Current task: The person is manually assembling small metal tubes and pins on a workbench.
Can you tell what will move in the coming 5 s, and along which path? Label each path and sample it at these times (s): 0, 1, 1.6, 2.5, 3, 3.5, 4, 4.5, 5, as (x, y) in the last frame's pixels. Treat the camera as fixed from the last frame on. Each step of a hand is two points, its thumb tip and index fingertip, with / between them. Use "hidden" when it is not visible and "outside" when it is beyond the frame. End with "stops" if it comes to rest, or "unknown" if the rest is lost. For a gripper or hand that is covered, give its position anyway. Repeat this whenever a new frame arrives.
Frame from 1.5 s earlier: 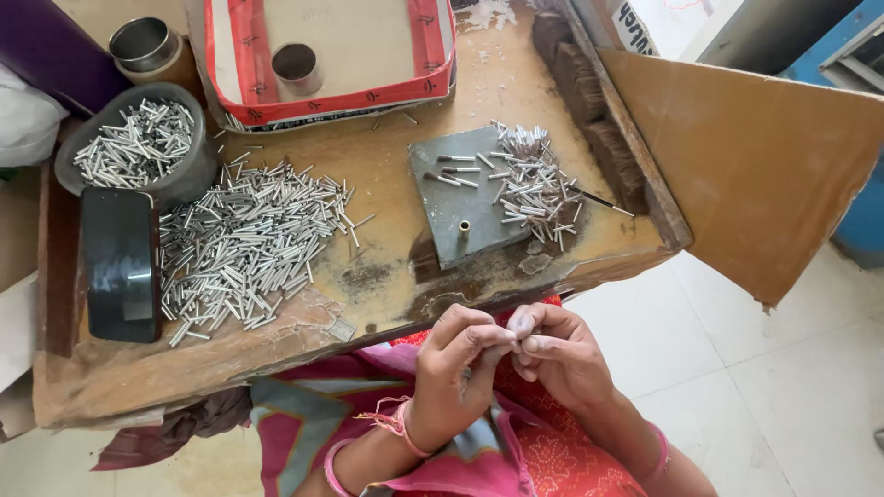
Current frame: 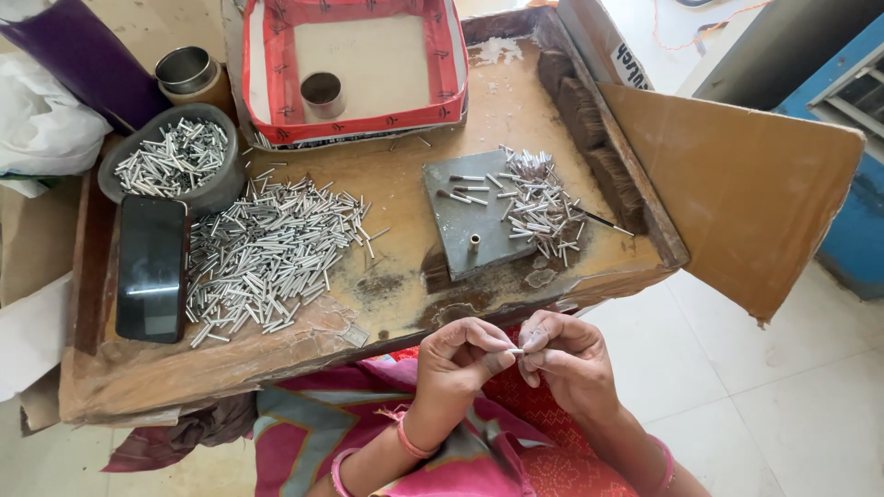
small silver metal tube: (514, 351) (504, 359) (483, 352) (479, 343) hidden hidden hidden hidden hidden
left hand: (511, 358)/(500, 353) (506, 367)/(491, 365) (484, 363)/(472, 361) (479, 350)/(474, 353) (487, 348)/(477, 350) (495, 352)/(483, 349) (495, 347)/(485, 346) (500, 347)/(491, 347) (512, 359)/(505, 358)
right hand: (537, 354)/(537, 351) (518, 362)/(515, 357) (493, 363)/(489, 356) (491, 349)/(490, 346) (498, 346)/(494, 339) (505, 347)/(505, 336) (508, 348)/(501, 334) (510, 346)/(503, 341) (525, 356)/(517, 349)

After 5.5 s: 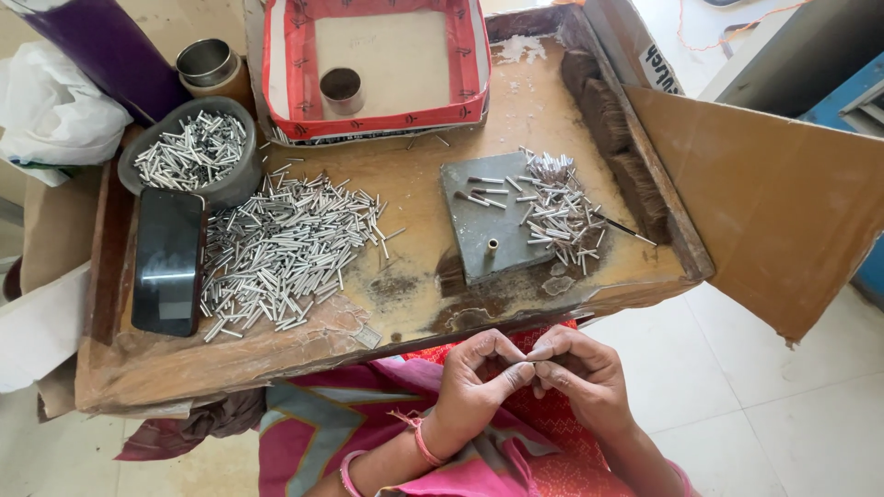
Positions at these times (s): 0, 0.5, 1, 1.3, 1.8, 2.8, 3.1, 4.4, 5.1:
small silver metal tube: hidden hidden (525, 358) (526, 357) (527, 355) (517, 347) (446, 325) (372, 279) (372, 279)
tuft of brown bristles: hidden hidden hidden hidden hidden (521, 345) (475, 317) (417, 334) (463, 290)
left hand: (531, 369)/(523, 368) (524, 355)/(516, 357) (525, 355)/(518, 357) (522, 353)/(516, 357) (526, 360)/(517, 359) (510, 349)/(507, 360) (440, 332)/(432, 334) (393, 362)/(402, 338) (414, 321)/(411, 291)
right hand: (542, 366)/(535, 360) (539, 353)/(533, 346) (540, 354)/(534, 348) (537, 353)/(531, 346) (542, 357)/(529, 350) (533, 335)/(514, 340) (497, 327)/(488, 325) (430, 356)/(432, 349) (483, 296)/(476, 286)

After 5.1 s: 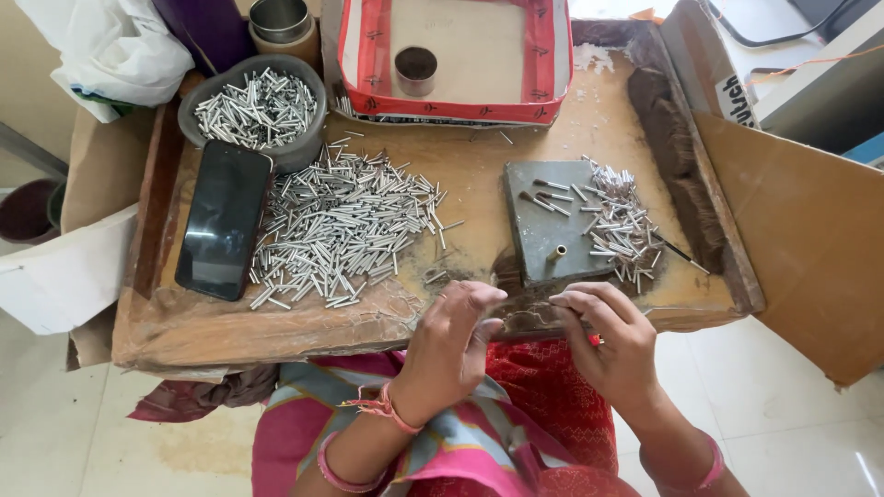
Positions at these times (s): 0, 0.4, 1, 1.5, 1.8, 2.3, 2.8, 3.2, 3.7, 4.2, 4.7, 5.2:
tuft of brown bristles: (543, 300) (522, 296) (504, 273) (517, 285) (524, 291) (571, 347) (589, 333) (592, 293) (587, 270) (576, 267) stops
left hand: (492, 325)/(499, 295) (497, 304)/(505, 282) (473, 294)/(492, 270) (499, 287)/(498, 271) (503, 285)/(501, 278) (544, 352)/(555, 345) (574, 334)/(577, 326) (568, 258)/(558, 244) (571, 276)/(560, 266) stops
right hand: (564, 308)/(560, 297) (535, 313)/(534, 300) (520, 302)/(512, 276) (510, 291)/(508, 265) (544, 298)/(545, 286) (572, 358)/(558, 343) (599, 330)/(603, 322) (606, 294)/(601, 289) (604, 258)/(596, 254) (586, 266)/(579, 253) (579, 276)/(582, 244) (572, 280)/(589, 246)

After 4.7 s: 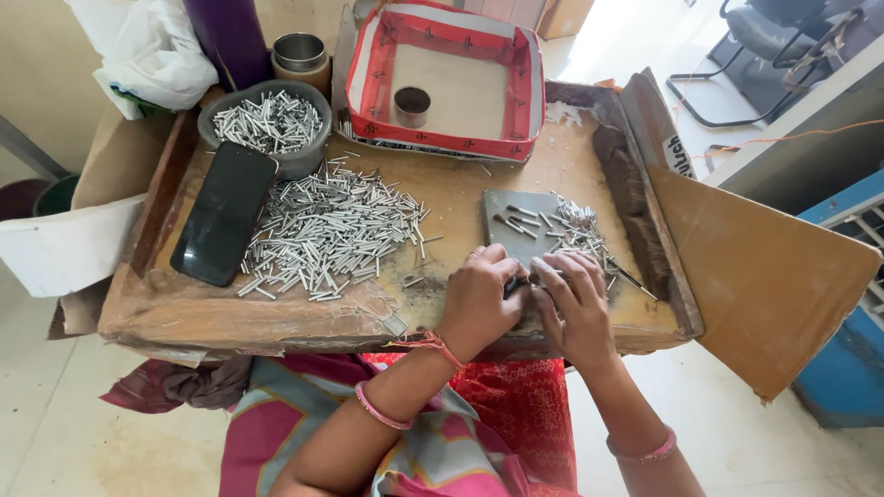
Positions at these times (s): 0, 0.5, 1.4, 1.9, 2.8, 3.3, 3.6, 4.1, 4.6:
left hand: (527, 291)/(521, 278) (530, 286)/(522, 277) (522, 285)/(515, 275) (520, 286)/(516, 271) (518, 274)/(511, 251) (519, 274)/(514, 256) stops
right hand: (537, 289)/(539, 259) (531, 292)/(544, 261) (530, 304)/(534, 271) (528, 280)/(535, 262) (534, 248)/(537, 240) (531, 257)/(531, 246) (529, 256)/(533, 248) (528, 259)/(531, 251) (521, 258)/(524, 248)

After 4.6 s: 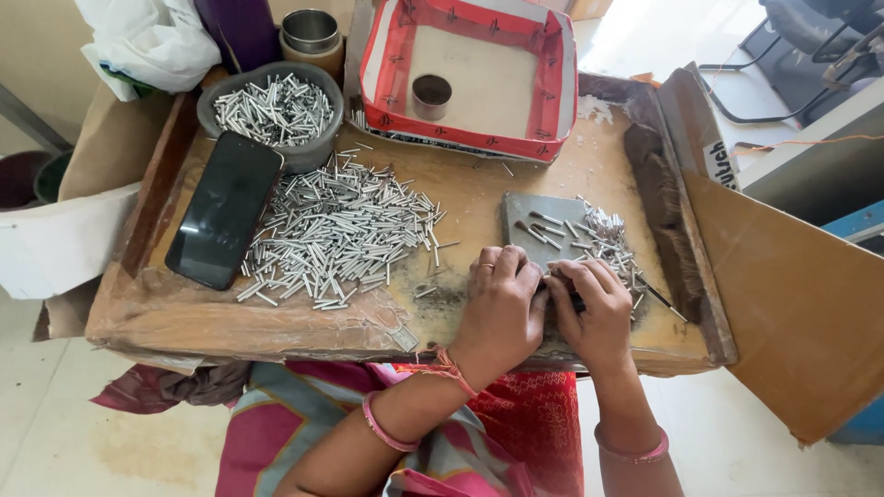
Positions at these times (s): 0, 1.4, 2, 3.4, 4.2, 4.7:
tuft of brown bristles: hidden hidden hidden hidden (546, 277) (569, 301)
left hand: (543, 295)/(538, 278) (541, 297)/(537, 274) (542, 296)/(538, 273) (541, 297)/(539, 268) (548, 294)/(541, 277) (558, 315)/(559, 284)
right hand: (552, 277)/(556, 267) (553, 277)/(557, 264) (554, 276)/(557, 262) (554, 274)/(558, 259) (553, 283)/(559, 271) (589, 297)/(585, 293)

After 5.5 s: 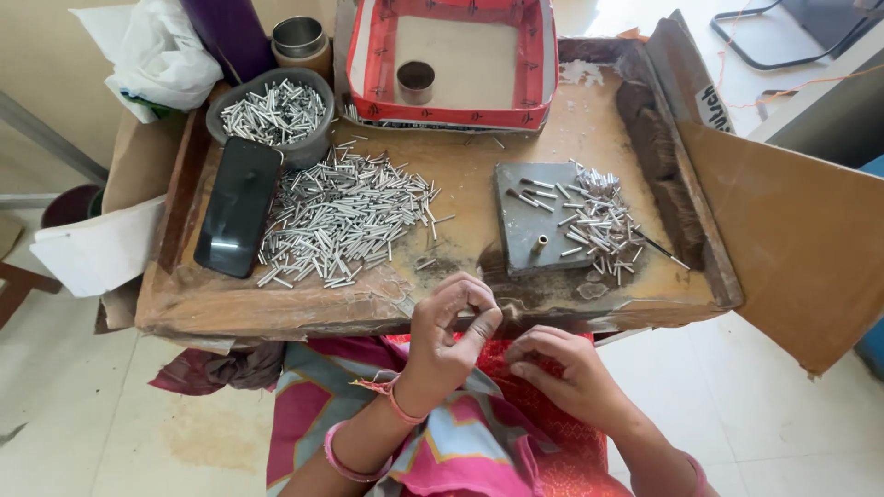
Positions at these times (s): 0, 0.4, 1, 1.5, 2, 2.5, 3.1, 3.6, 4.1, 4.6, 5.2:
small silver metal tube: (427, 264) (427, 264) hidden hidden hidden (534, 366) (531, 366) (548, 370) (593, 372) (597, 379) (586, 379)
tuft of brown bristles: hidden hidden hidden (523, 353) (538, 364) (553, 376) (547, 376) (568, 375) (620, 376) (630, 383) (608, 382)
left hand: (497, 314)/(487, 315) (515, 356)/(509, 355) (426, 285)/(423, 281) (513, 360)/(521, 350) (526, 379)/(540, 364) (540, 388)/(557, 386) (533, 380)/(523, 376) (557, 382)/(550, 374) (607, 381)/(602, 375) (613, 384)/(604, 380) (596, 375)/(583, 381)
right hand: (517, 370)/(515, 356) (523, 361)/(528, 346) (533, 357)/(535, 350) (543, 346)/(533, 343) (548, 362)/(537, 358) (571, 385)/(571, 379) (562, 380)/(558, 374) (583, 383)/(578, 374) (616, 385)/(617, 363) (637, 386)/(639, 371) (611, 387)/(614, 374)

